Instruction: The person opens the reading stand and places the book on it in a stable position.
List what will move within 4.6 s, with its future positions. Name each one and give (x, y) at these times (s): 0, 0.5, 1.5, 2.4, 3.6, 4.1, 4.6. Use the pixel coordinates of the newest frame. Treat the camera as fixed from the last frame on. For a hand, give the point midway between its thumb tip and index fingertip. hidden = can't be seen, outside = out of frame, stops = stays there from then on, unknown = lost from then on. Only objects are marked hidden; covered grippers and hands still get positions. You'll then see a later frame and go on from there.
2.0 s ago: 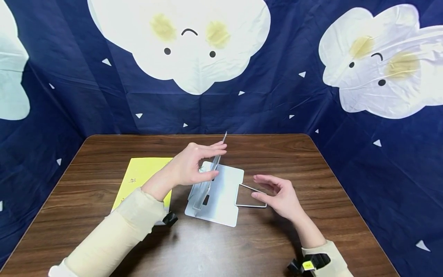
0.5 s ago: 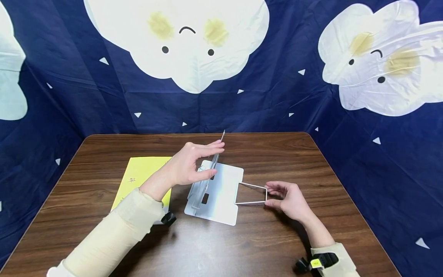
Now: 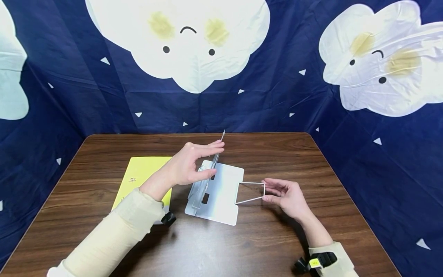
left hand: (214, 161) (216, 161) (222, 164) (229, 168) (236, 172) (238, 182) (238, 187)
right hand: (258, 190) (253, 187) (244, 183) (237, 181) (231, 180) (230, 183) (228, 183)

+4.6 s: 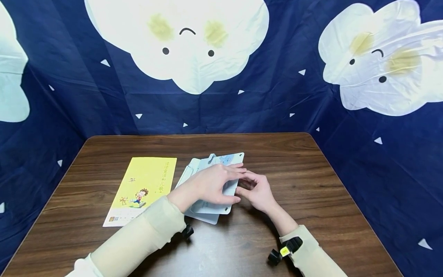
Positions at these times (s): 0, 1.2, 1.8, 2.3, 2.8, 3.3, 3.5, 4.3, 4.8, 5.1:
light blue metal reading stand: (215, 188) (213, 187) (207, 186) (206, 186) (206, 186) (205, 186) (205, 186) (203, 187) stops
left hand: (238, 187) (230, 192) (221, 186) (218, 183) (217, 183) (215, 180) (215, 180) (217, 165) (214, 148) (215, 147)
right hand: (228, 184) (227, 183) (220, 184) (215, 182) (215, 183) (210, 182) (210, 182) (209, 184) (216, 184) (212, 192)

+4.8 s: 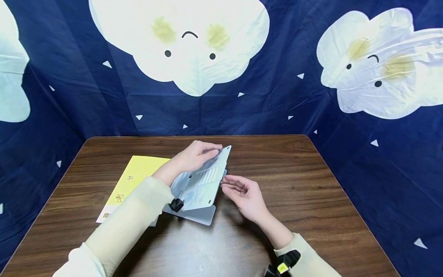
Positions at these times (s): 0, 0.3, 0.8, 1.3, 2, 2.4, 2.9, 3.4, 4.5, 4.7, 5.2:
light blue metal reading stand: (201, 185) (201, 185) (201, 184) (203, 185) (208, 185) (211, 185) (214, 184) (217, 184) (220, 183) stops
left hand: (214, 150) (215, 148) (216, 150) (215, 151) (211, 149) (207, 149) (205, 150) (201, 151) (197, 155) stops
right hand: (217, 185) (213, 192) (202, 205) (209, 205) (226, 200) (235, 195) (243, 189) (248, 182) (252, 173) (252, 172) (252, 168)

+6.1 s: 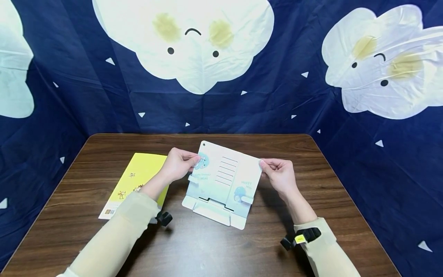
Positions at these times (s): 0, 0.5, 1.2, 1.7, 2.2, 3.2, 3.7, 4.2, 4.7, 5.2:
left hand: (194, 159) (193, 160) (192, 164) (192, 165) (192, 167) (193, 169) (193, 170) (189, 167) (170, 164) (136, 166)
right hand: (254, 162) (254, 160) (253, 158) (252, 156) (251, 154) (251, 151) (251, 151) (255, 151) (255, 155) (217, 179)

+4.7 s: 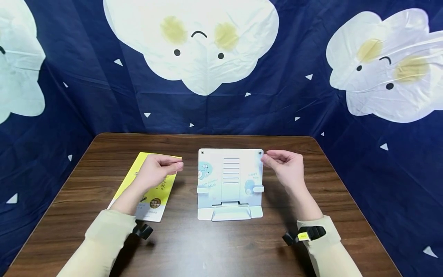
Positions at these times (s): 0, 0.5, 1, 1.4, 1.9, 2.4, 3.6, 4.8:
yellow children's book: (146, 185) (146, 185) (146, 185) (146, 185) (146, 185) (145, 187) (143, 180) (139, 178)
left hand: (175, 163) (141, 165) (123, 168) (117, 171) (115, 175) (116, 180) (116, 174) (109, 172)
right hand: (259, 156) (221, 179) (186, 198) (167, 202) (161, 200) (163, 201) (160, 196) (155, 193)

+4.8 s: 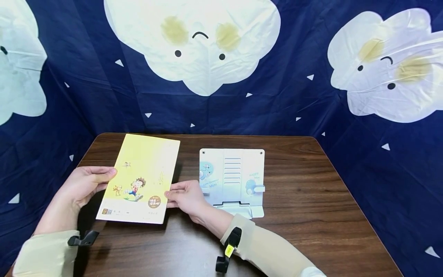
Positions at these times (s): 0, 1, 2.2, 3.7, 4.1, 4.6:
yellow children's book: (141, 178) (151, 160) (170, 144) (205, 136) (211, 138) (218, 140)
left hand: (111, 172) (115, 158) (134, 146) (171, 137) (177, 139) (186, 141)
right hand: (156, 193) (173, 172) (194, 158) (227, 150) (232, 151) (238, 152)

